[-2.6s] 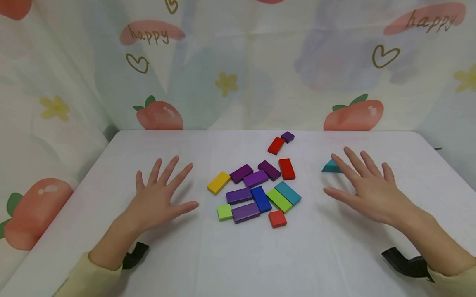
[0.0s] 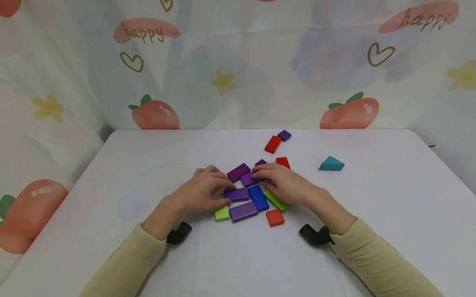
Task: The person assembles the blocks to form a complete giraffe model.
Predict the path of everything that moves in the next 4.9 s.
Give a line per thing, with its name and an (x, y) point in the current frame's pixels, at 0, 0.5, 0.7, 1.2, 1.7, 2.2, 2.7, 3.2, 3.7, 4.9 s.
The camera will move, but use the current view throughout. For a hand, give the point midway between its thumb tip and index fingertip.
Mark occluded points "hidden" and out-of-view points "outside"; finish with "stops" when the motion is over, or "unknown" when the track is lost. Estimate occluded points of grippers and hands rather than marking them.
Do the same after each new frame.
dark violet rectangular block: (237, 195) (237, 198) (238, 199) (238, 208) (239, 212) (239, 212) (240, 212) (240, 212) (239, 212) (239, 208)
bright purple rectangular block: (251, 179) (253, 184) (254, 187) (255, 195) (256, 199) (255, 200) (251, 200) (246, 200) (241, 199) (241, 195)
light purple rectangular block: (243, 212) (243, 213) (242, 214) (241, 223) (241, 227) stops
blue rectangular block: (258, 198) (260, 203) (261, 206) (261, 215) (261, 221) stops
lime green rectangular block: (277, 200) (277, 203) (279, 206) (284, 212) stops
lime green square block: (222, 214) (220, 216) (219, 219) (218, 224) (216, 228) stops
left hand: (241, 196) (243, 200) (243, 202) (242, 210) (243, 214) (243, 211) (246, 212) (245, 214) (242, 214) (242, 210)
right hand: (265, 182) (265, 187) (267, 190) (268, 199) (268, 203) (268, 201) (261, 201) (261, 199) (276, 185) (290, 193)

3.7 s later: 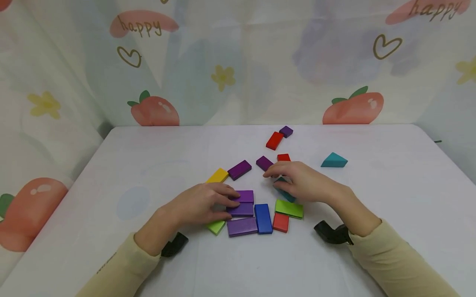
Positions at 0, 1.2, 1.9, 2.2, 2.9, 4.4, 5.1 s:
blue rectangular block: (263, 219) (263, 219) (263, 219) (265, 226) (265, 232) stops
teal rectangular block: (284, 189) (280, 189) (268, 196) (266, 204) (266, 208) stops
lime green rectangular block: (289, 209) (289, 209) (288, 212) (288, 220) stops
red square block: (280, 222) (280, 222) (281, 226) (286, 236) (288, 241) stops
right hand: (278, 182) (291, 191) (280, 198) (279, 206) (278, 209) (278, 209) (278, 172)

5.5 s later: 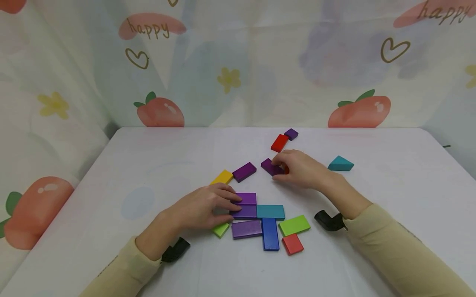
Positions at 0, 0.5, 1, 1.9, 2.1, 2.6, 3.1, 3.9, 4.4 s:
plum rectangular block: (272, 167) (273, 168) (271, 192) (270, 198) (270, 198) (270, 200) stops
right hand: (281, 172) (284, 171) (284, 192) (281, 206) (281, 206) (280, 208) (280, 208) (290, 245) (297, 242)

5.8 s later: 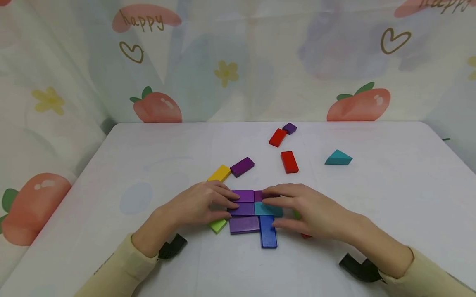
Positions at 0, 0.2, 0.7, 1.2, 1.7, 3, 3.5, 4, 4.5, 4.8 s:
blue rectangular block: (269, 232) (269, 232) (271, 232) (276, 232) (275, 232) (280, 232) stops

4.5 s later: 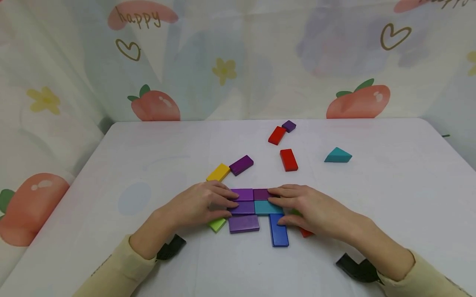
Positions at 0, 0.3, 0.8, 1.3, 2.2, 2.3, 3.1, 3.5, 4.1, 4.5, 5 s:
light purple rectangular block: (244, 224) (244, 224) (244, 224) (244, 223) (238, 233) (236, 233) (232, 234) stops
left hand: (243, 212) (243, 211) (245, 214) (247, 228) (243, 244) (241, 244) (237, 241) (237, 240) (239, 239) (239, 235) (224, 222)

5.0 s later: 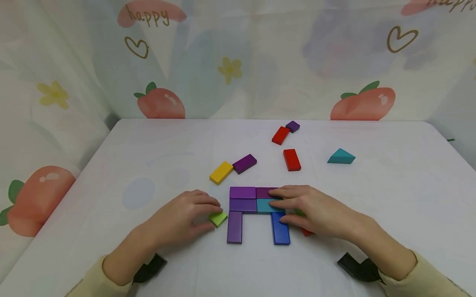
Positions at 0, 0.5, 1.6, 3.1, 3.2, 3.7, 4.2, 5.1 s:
lime green square block: (218, 219) (215, 239) (233, 253) stops
left hand: (227, 219) (220, 240) (238, 255) (249, 229) (249, 223) (249, 216) (249, 221) (248, 223)

